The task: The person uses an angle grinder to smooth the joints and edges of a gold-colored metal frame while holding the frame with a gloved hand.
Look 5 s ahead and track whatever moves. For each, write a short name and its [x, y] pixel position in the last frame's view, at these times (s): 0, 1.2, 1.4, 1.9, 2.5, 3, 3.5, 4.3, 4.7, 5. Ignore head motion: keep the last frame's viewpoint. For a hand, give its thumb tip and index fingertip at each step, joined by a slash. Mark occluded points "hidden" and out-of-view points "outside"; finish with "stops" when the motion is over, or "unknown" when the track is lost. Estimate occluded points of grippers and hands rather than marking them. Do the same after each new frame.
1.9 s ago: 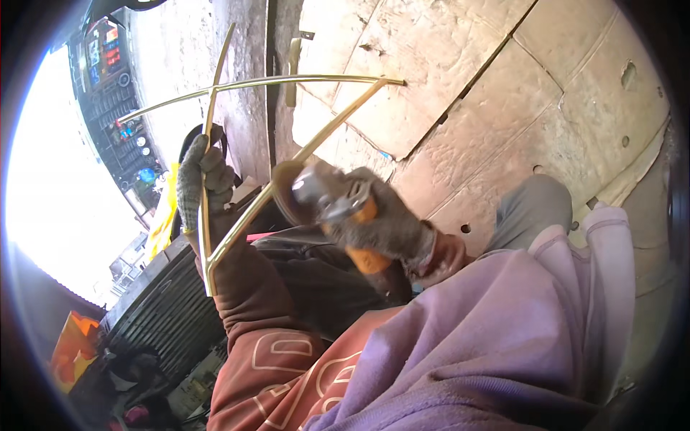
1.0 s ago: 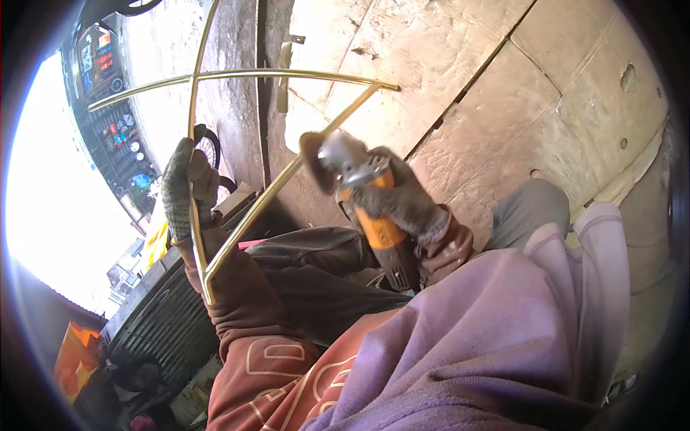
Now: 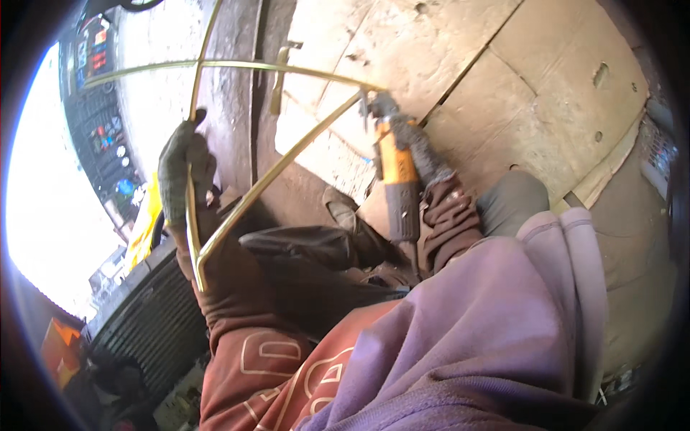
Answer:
gold metal frame: [199, 66] [206, 85] [207, 102] [204, 96] [199, 89] [243, 81] [268, 94] [240, 137] [243, 118] [248, 100]
orange angle grinder: [396, 164] [358, 201] [317, 249] [316, 256] [335, 269] [321, 287] [345, 273] [344, 262] [360, 244] [382, 221]
left hand: [188, 129]/[202, 127] [202, 108]/[211, 112] [210, 124]/[211, 128] [207, 118]/[210, 123] [205, 115]/[217, 107] [202, 114]/[221, 124] [216, 133]/[233, 131] [251, 181]/[244, 147] [252, 182]/[243, 152] [257, 186]/[246, 156]
right hand: [386, 142]/[380, 134] [356, 172]/[347, 160] [305, 233]/[300, 194] [304, 244]/[304, 214] [309, 256]/[311, 224] [300, 284]/[296, 243] [317, 277]/[325, 234] [313, 265]/[321, 224] [327, 233]/[331, 213] [347, 206]/[364, 183]

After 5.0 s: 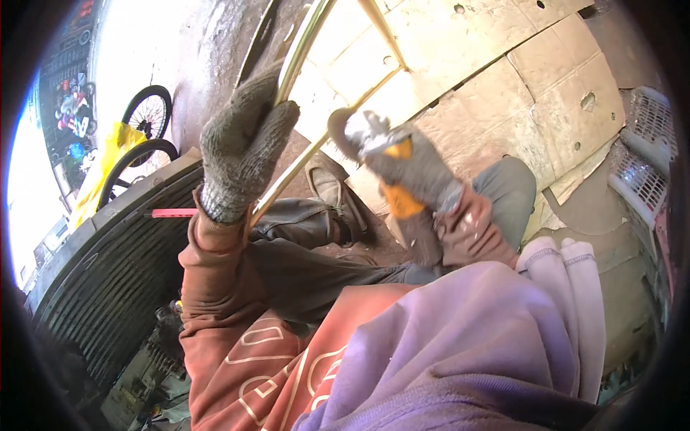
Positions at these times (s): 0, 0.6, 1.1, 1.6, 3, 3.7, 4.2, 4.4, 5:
gold metal frame: [318, 15] outside outside outside outside outside outside outside outside
orange angle grinder: [396, 183] [409, 161] [416, 153] [404, 157] [379, 177] [403, 155] [409, 149] [381, 169] [380, 178]
left hand: [290, 111]/[284, 75] [283, 123]/[272, 84] [267, 133]/[263, 93] [255, 109]/[251, 78] [234, 70]/[231, 57] [221, 64]/[225, 60] [222, 51]/[228, 50] [218, 51]/[225, 49] [218, 58]/[226, 59]
right hand: [365, 161]/[377, 145] [382, 137]/[391, 124] [391, 128]/[399, 119] [386, 140]/[389, 119] [358, 178]/[363, 133] [387, 132]/[388, 118] [396, 123]/[392, 117] [365, 159]/[366, 122] [360, 179]/[355, 141]

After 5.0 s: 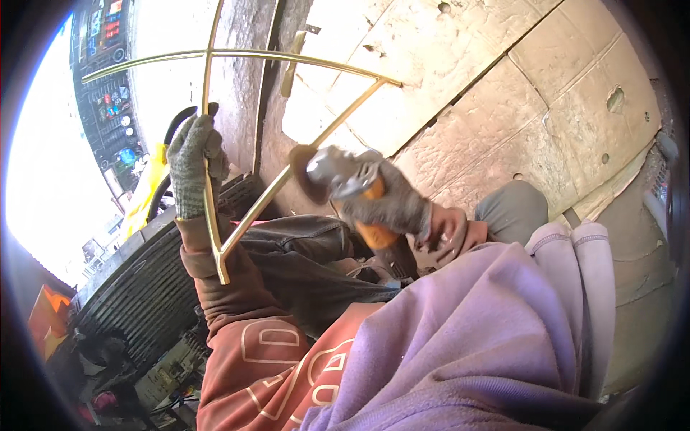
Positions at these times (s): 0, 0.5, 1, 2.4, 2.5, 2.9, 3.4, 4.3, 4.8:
gold metal frame: [209, 54] [204, 46] [208, 46] [212, 71] [217, 76] [214, 77] [223, 88] [318, 48] [267, 120]
orange angle grinder: [367, 210] [385, 210] [365, 226] [372, 207] [364, 218] [371, 217] [356, 244] [420, 185] [383, 232]
left hand: [204, 120]/[215, 115] [207, 126]/[213, 114] [218, 135]/[219, 119] [206, 126]/[218, 119] [210, 124]/[222, 119] [211, 130]/[225, 124] [230, 136]/[230, 115] [285, 180]/[271, 141] [275, 172]/[258, 140]
right hand: [344, 213]/[345, 173] [364, 201]/[368, 172] [347, 228]/[350, 188] [348, 200]/[354, 164] [339, 222]/[345, 180] [345, 212]/[351, 172] [325, 246]/[338, 203] [382, 158]/[390, 152] [341, 198]/[352, 187]

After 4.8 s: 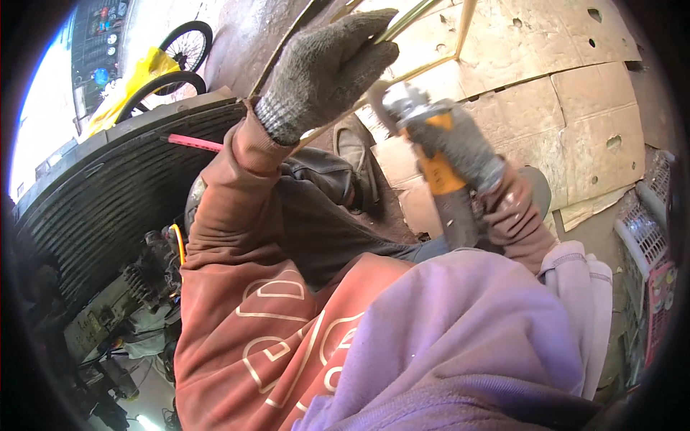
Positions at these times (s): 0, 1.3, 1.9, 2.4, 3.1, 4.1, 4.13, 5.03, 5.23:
gold metal frame: [418, 11] outside [517, 24] [506, 47] [524, 66] [523, 63] [522, 62] [515, 82] [520, 78]
orange angle grinder: [436, 167] [538, 292] [501, 318] [502, 288] [497, 207] [509, 212] [509, 210] [528, 227] [494, 201]
left hand: [389, 58]/[389, 22] outside [570, 80]/[568, 71] [455, 83]/[446, 71] [480, 130]/[491, 112] [482, 121]/[494, 98] [482, 120]/[494, 98] [489, 118]/[499, 102] [489, 118]/[498, 101]
right hand: [411, 120]/[411, 118] [568, 286]/[558, 264] [510, 331]/[514, 321] [511, 274]/[526, 269] [482, 204]/[508, 199] [503, 191]/[516, 186] [507, 189]/[517, 182] [524, 202]/[529, 197] [485, 201]/[501, 193]

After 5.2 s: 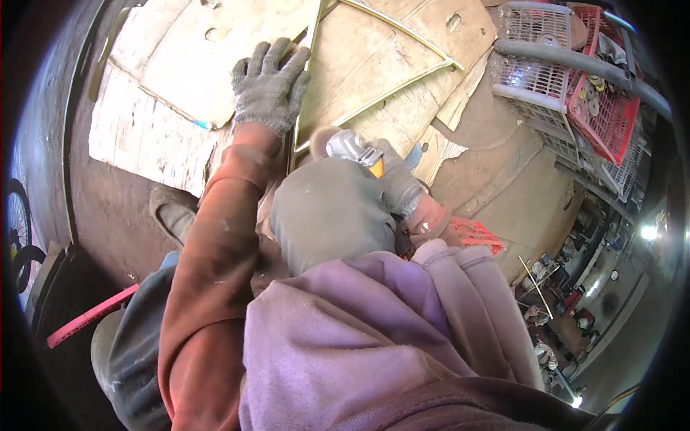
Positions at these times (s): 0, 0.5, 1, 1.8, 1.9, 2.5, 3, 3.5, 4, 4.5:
gold metal frame: [318, 11] outside outside outside outside outside outside [279, 0] stops
orange angle grinder: [361, 158] [398, 161] [382, 161] [375, 158] [375, 158] [412, 146] [370, 160] [396, 156] [387, 149] [387, 157]
left hand: [301, 77]/[303, 51] [300, 78]/[300, 53] [300, 79]/[300, 52] [298, 84]/[296, 52] [297, 83]/[296, 51] [299, 85]/[295, 53] [291, 86]/[290, 51] [258, 98]/[256, 65] stops
right hand: [352, 165]/[362, 144] [376, 147]/[384, 126] [370, 157]/[386, 135] [357, 167]/[380, 141] [358, 166]/[380, 140] [395, 125]/[407, 109] [351, 168]/[371, 146] [377, 142]/[393, 128] [369, 139]/[388, 124] [365, 159]/[387, 139]

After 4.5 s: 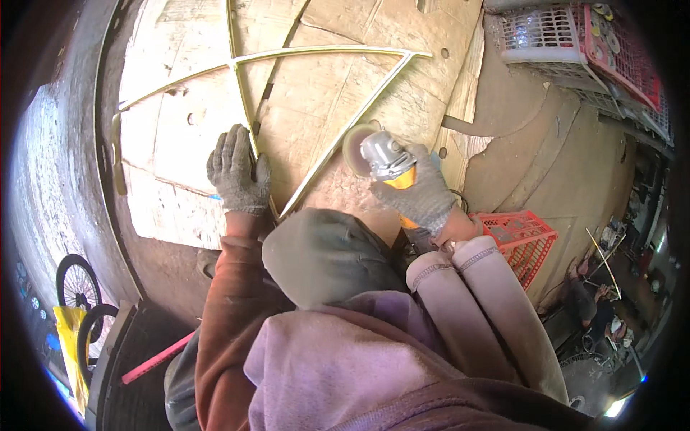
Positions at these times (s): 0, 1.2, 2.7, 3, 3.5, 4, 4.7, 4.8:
gold metal frame: [234, 62] [107, 169] [45, 208] [53, 195] [49, 186] [48, 168] [48, 144] [49, 145]
orange angle grinder: [398, 178] [542, 302] [235, 323] [238, 302] [249, 282] [254, 261] [258, 277] [265, 259]
left hand: [258, 155]/[243, 128] [173, 299]/[171, 287] [138, 381]/[136, 366] [134, 374]/[134, 362] [135, 375]/[133, 363] [132, 373]/[129, 361] stops
right hand: [373, 189]/[396, 158] [565, 283]/[556, 247] [221, 330]/[211, 292] [216, 314]/[211, 276] [217, 278]/[219, 250] [224, 247]/[229, 237] [224, 267]/[232, 244] [231, 241]/[240, 225]

